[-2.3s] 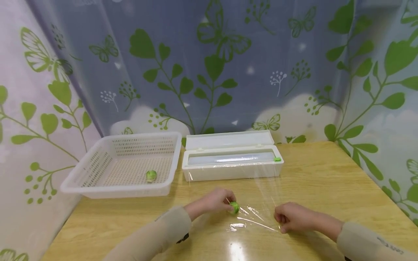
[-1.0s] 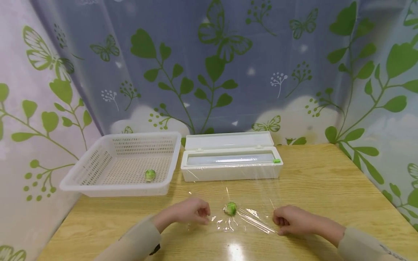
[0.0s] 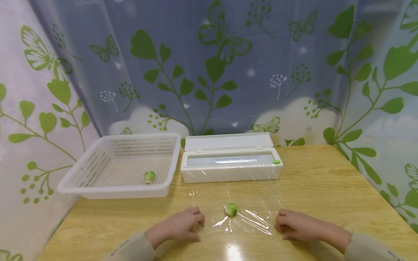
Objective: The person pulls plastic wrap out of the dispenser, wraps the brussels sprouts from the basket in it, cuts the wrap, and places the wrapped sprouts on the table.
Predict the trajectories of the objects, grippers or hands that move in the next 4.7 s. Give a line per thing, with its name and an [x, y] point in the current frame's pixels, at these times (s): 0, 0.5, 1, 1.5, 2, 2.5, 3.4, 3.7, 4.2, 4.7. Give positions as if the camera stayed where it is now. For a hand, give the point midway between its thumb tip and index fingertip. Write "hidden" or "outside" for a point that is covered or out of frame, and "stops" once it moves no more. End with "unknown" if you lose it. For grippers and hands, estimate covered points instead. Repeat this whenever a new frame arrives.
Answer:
green brussels sprout: [231, 210] [231, 210] [231, 207] [230, 204] [230, 201] [230, 198] [229, 194] [230, 193] [230, 196] [230, 196]
sheet of clear plastic wrap: [236, 205] [237, 204] [236, 199] [236, 197] [235, 195] stops
left hand: [202, 228] [200, 223] [198, 209] [197, 196] [198, 191] [199, 189] [197, 192] [196, 193] [198, 194] [193, 197]
right hand: [278, 230] [280, 221] [276, 211] [273, 203] [271, 191] [269, 188] [268, 188] [267, 189] [268, 194] [268, 196]

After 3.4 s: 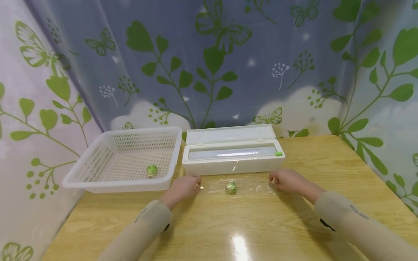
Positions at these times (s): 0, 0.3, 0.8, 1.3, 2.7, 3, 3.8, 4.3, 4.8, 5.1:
left hand: [199, 185] [198, 187] [200, 188] [195, 191] [196, 175] [196, 176] [195, 172] [197, 167] [210, 155] [220, 151]
right hand: [270, 181] [269, 182] [270, 187] [270, 189] [269, 175] [270, 176] [273, 172] [274, 162] [271, 151] [271, 149]

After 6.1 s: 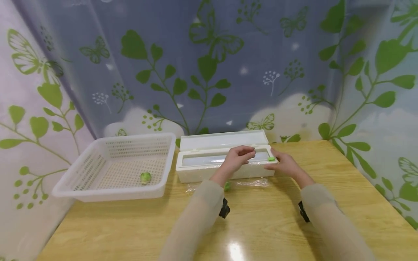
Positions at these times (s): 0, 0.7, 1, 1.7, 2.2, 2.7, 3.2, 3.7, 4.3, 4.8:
green slide cutter tab: [271, 159] [271, 159] [271, 159] [272, 160] [271, 161] [269, 161] [261, 161] [254, 162] [243, 162] [231, 163]
left hand: [252, 151] [268, 154] [269, 155] [272, 158] [269, 159] [267, 159] [259, 159] [253, 160] [242, 161] [232, 162]

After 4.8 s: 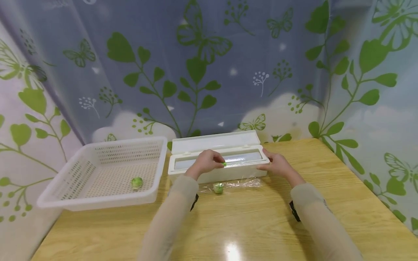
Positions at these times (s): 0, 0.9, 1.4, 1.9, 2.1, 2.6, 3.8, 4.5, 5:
green slide cutter tab: [224, 164] [206, 166] [198, 167] [195, 167] [194, 167] [188, 168] [173, 170] stops
left hand: [224, 163] [207, 165] [198, 166] [195, 166] [195, 167] [188, 167] [175, 170] [175, 169] [190, 163]
right hand: [258, 156] [258, 156] [257, 156] [257, 155] [257, 155] [257, 155] [258, 156] [255, 155] [251, 164]

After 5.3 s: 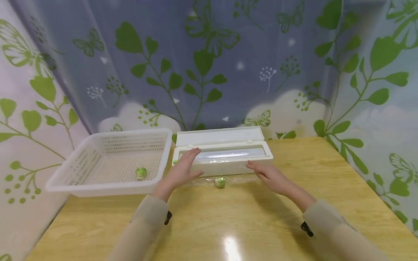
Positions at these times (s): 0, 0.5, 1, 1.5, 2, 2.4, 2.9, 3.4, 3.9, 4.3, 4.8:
green brussels sprout: [220, 182] [220, 182] [220, 182] [218, 187] [220, 188] [218, 192] [224, 184] [237, 178] [237, 172] [240, 175] [230, 198]
sheet of clear plastic wrap: [222, 180] [222, 180] [224, 186] [225, 189] [225, 193] [225, 196] [230, 184] [239, 178] [239, 172] [239, 177] [230, 200]
left hand: [202, 159] [203, 168] [198, 176] [196, 184] [195, 184] [193, 188] [196, 184] [206, 184] [206, 183] [213, 201] [227, 242]
right hand: [248, 166] [247, 175] [250, 176] [254, 187] [253, 196] [256, 199] [261, 181] [272, 166] [272, 155] [262, 141] [232, 150]

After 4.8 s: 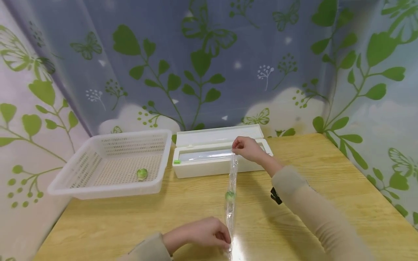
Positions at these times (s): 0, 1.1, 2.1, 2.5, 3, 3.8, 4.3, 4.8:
green brussels sprout: [230, 196] [227, 203] [230, 199] [230, 198] [232, 199] [226, 201] [227, 204] [226, 206]
left hand: [228, 240] [221, 205] [227, 197] [229, 193] [231, 194] [229, 190] [226, 196] [228, 196]
right hand: [232, 148] [231, 164] [232, 197] [231, 196] [231, 194] [229, 193] [230, 193] [229, 200]

